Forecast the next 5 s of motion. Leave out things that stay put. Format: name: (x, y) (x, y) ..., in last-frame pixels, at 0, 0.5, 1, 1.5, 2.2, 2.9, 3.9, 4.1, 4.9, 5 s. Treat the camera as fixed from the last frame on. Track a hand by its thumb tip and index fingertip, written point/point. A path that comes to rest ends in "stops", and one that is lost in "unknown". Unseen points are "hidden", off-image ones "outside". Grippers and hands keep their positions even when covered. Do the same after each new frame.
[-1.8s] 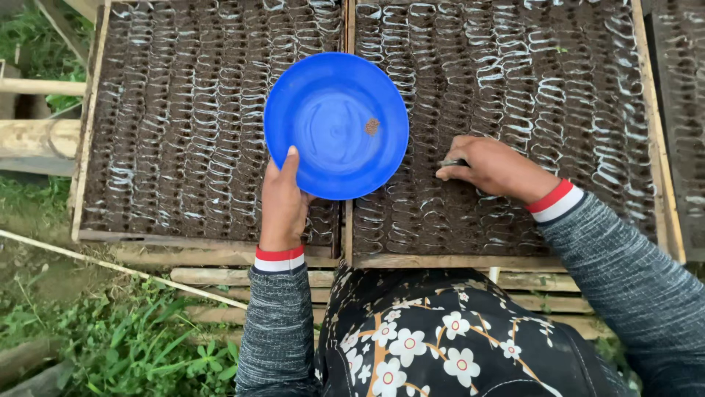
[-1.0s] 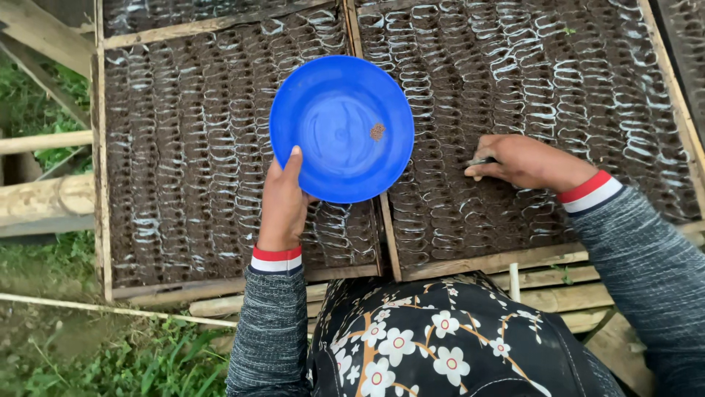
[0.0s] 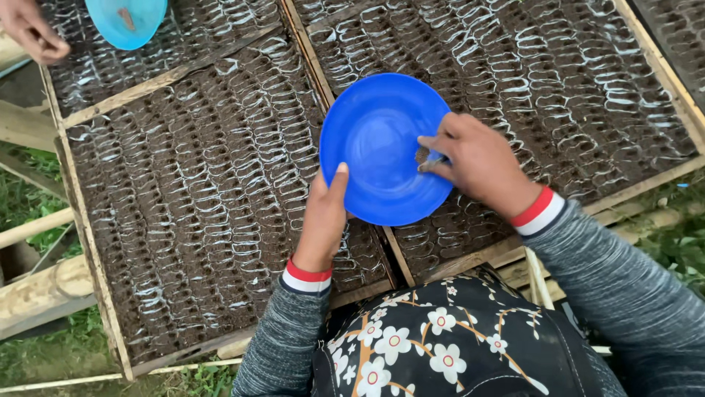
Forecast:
royal blue plastic plate: (389, 149) (394, 147) (341, 123) (345, 123) (347, 124) (402, 154) (373, 141) (376, 143) stops
thin dark seeding stick: (435, 163) (450, 152) (504, 173) (502, 177) (515, 199) (453, 176) (524, 212) (517, 217) (557, 214) (594, 206)
left hand: (339, 159)/(346, 152) (342, 153)/(355, 149) (294, 145)/(295, 130) (297, 145)/(297, 130) (300, 145)/(300, 129) (349, 161)/(356, 156) (327, 157)/(325, 138) (329, 159)/(331, 140) stops
right hand: (424, 168)/(423, 144) (437, 154)/(437, 146) (483, 187)/(479, 182) (481, 190)/(485, 189) (504, 214)/(483, 205) (440, 181)/(445, 153) (499, 220)/(497, 215) (498, 223)/(493, 218) (532, 213)/(524, 212) (598, 194)/(559, 201)

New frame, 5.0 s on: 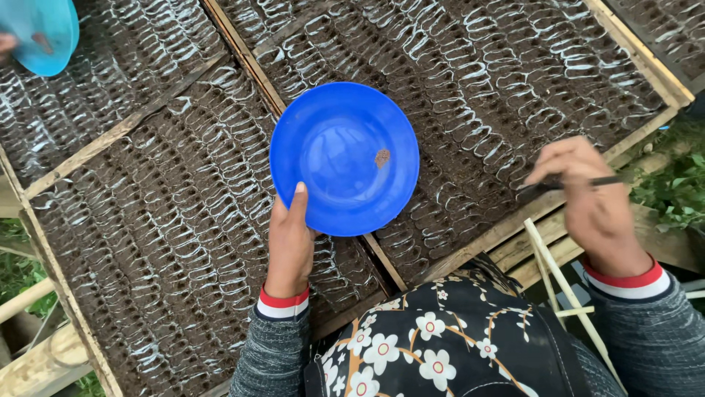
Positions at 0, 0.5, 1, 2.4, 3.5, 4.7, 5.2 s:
royal blue plastic plate: (345, 159) (344, 160) (345, 159) (341, 159) (381, 157) (334, 154) (340, 155)
thin dark seeding stick: (567, 184) (540, 200) (535, 206) (533, 205) (419, 168) (505, 221) (482, 244)
left hand: (298, 185)/(296, 164) (298, 185)/(298, 165) (298, 185)/(296, 164) (296, 185)/(294, 164) (328, 182)/(336, 167) (290, 184)/(285, 163) (296, 184)/(292, 162)
right hand: (568, 173)/(533, 183) (533, 187)/(504, 209) (524, 194)/(500, 216) (511, 191)/(502, 208) (431, 165)/(430, 162) (494, 231)/(486, 223) (473, 257)/(459, 245)

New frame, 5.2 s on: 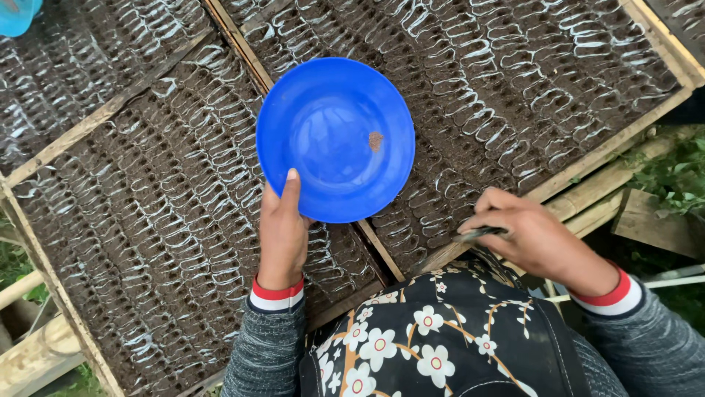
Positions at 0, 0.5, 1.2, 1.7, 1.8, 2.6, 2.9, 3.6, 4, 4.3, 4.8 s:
royal blue plastic plate: (335, 140) (370, 147) (375, 145) (326, 135) (327, 135) (325, 135) (326, 135) (352, 142) (354, 141) (326, 135) (320, 133)
thin dark seeding stick: (483, 233) (439, 180) (430, 161) (478, 210) (476, 213) (470, 202) (468, 196) (395, 155) (407, 144) (461, 167) (460, 180)
left hand: (289, 172)/(285, 148) (318, 173)/(313, 147) (320, 167)/(329, 156) (279, 170)/(276, 146) (279, 170)/(277, 145) (279, 170)/(279, 146) (279, 170)/(279, 146) (302, 168)/(310, 153) (301, 166)/(309, 152) (278, 164)/(282, 151) (273, 164)/(281, 150)
right hand: (473, 246)/(459, 234) (430, 193)/(426, 150) (421, 165)/(422, 157) (459, 226)/(457, 220) (459, 227)/(455, 221) (459, 217)/(461, 207) (454, 209)/(449, 199) (397, 161)/(391, 137) (400, 147)/(403, 140) (439, 185)/(444, 182) (441, 197)/(447, 189)

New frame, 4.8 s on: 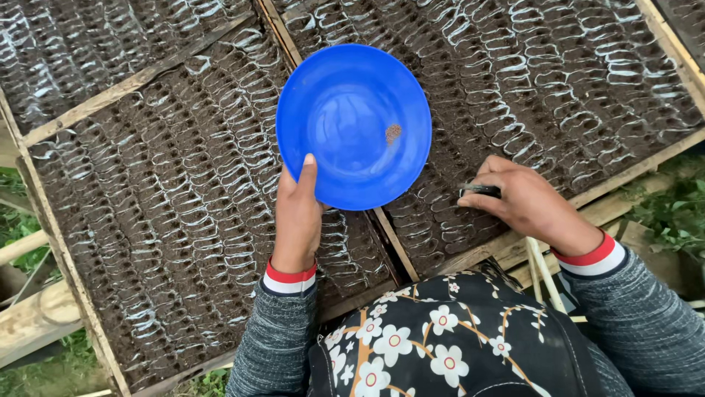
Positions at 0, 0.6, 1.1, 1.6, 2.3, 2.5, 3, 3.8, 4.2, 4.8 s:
royal blue plastic plate: (354, 127) (354, 127) (350, 126) (347, 126) (367, 131) (361, 131) (323, 119) (320, 118) (319, 118) (331, 120)
thin dark seeding stick: (481, 190) (473, 175) (469, 175) (465, 167) (397, 144) (423, 129) (460, 167) (454, 157) (449, 145) (378, 128)
left hand: (305, 152)/(311, 140) (306, 157)/(304, 136) (301, 152)/(306, 138) (300, 151)/(303, 137) (317, 153)/(320, 141) (310, 153)/(312, 141) (279, 152)/(286, 138) (278, 152)/(281, 137) (276, 152)/(279, 136) (285, 151)/(292, 139)
right hand: (462, 204)/(467, 198) (456, 190)/(454, 181) (452, 184)/(455, 182) (448, 178)/(449, 175) (406, 143)/(406, 139) (408, 139)/(410, 133) (443, 180)/(444, 175) (436, 167)/(441, 164) (433, 155)/(435, 154) (380, 130)/(376, 110)

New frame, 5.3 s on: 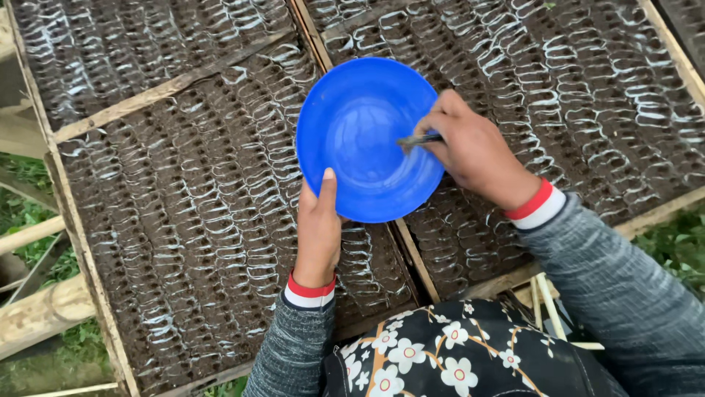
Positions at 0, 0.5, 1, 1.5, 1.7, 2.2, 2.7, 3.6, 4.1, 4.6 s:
royal blue plastic plate: (371, 140) (339, 137) stops
thin dark seeding stick: (422, 139) (465, 161) (458, 157) (453, 150) (452, 138) (421, 134) (381, 135) (442, 128) (444, 128) (437, 117)
left hand: (324, 170)/(325, 151) (298, 169)/(292, 155) (297, 171)/(293, 155) (298, 171)/(298, 158) (296, 171)/(295, 156) (299, 170)/(298, 156) (299, 169)/(297, 154) (297, 168)/(296, 151) stops
right hand: (419, 145)/(420, 135) (457, 176)/(461, 170) (450, 171)/(457, 167) (444, 162)/(454, 160) (440, 152)/(448, 149) (408, 146)/(405, 133) (383, 134)/(385, 127) (434, 143)/(441, 139) (435, 141)/(444, 138) (426, 132)/(435, 127)

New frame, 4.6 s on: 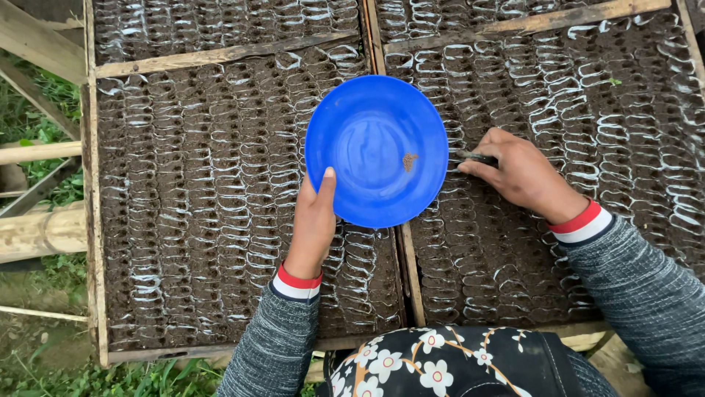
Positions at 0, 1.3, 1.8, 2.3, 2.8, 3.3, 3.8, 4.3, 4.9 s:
royal blue plastic plate: (377, 152) (373, 151) (371, 149) (363, 144) (363, 139) (382, 109) (386, 113) (349, 104) (342, 101)
thin dark seeding stick: (475, 157) (415, 166) (445, 133) (480, 144) (406, 151) (435, 117) (457, 108) (472, 121) (471, 129)
left hand: (326, 166)/(325, 149) (324, 166)/(322, 150) (321, 166)/(322, 150) (316, 162)/(318, 147) (309, 167)/(308, 150) (333, 140)/(327, 119) (337, 138)/(330, 125) (308, 129)/(301, 119) (302, 132)/(292, 119)
right hand: (460, 168)/(469, 165) (409, 172)/(408, 147) (424, 141)/(428, 138) (465, 156)/(465, 150) (408, 161)/(409, 133) (434, 128)/(433, 116) (446, 122)/(448, 116) (462, 136)/(465, 133) (462, 143)/(470, 139)

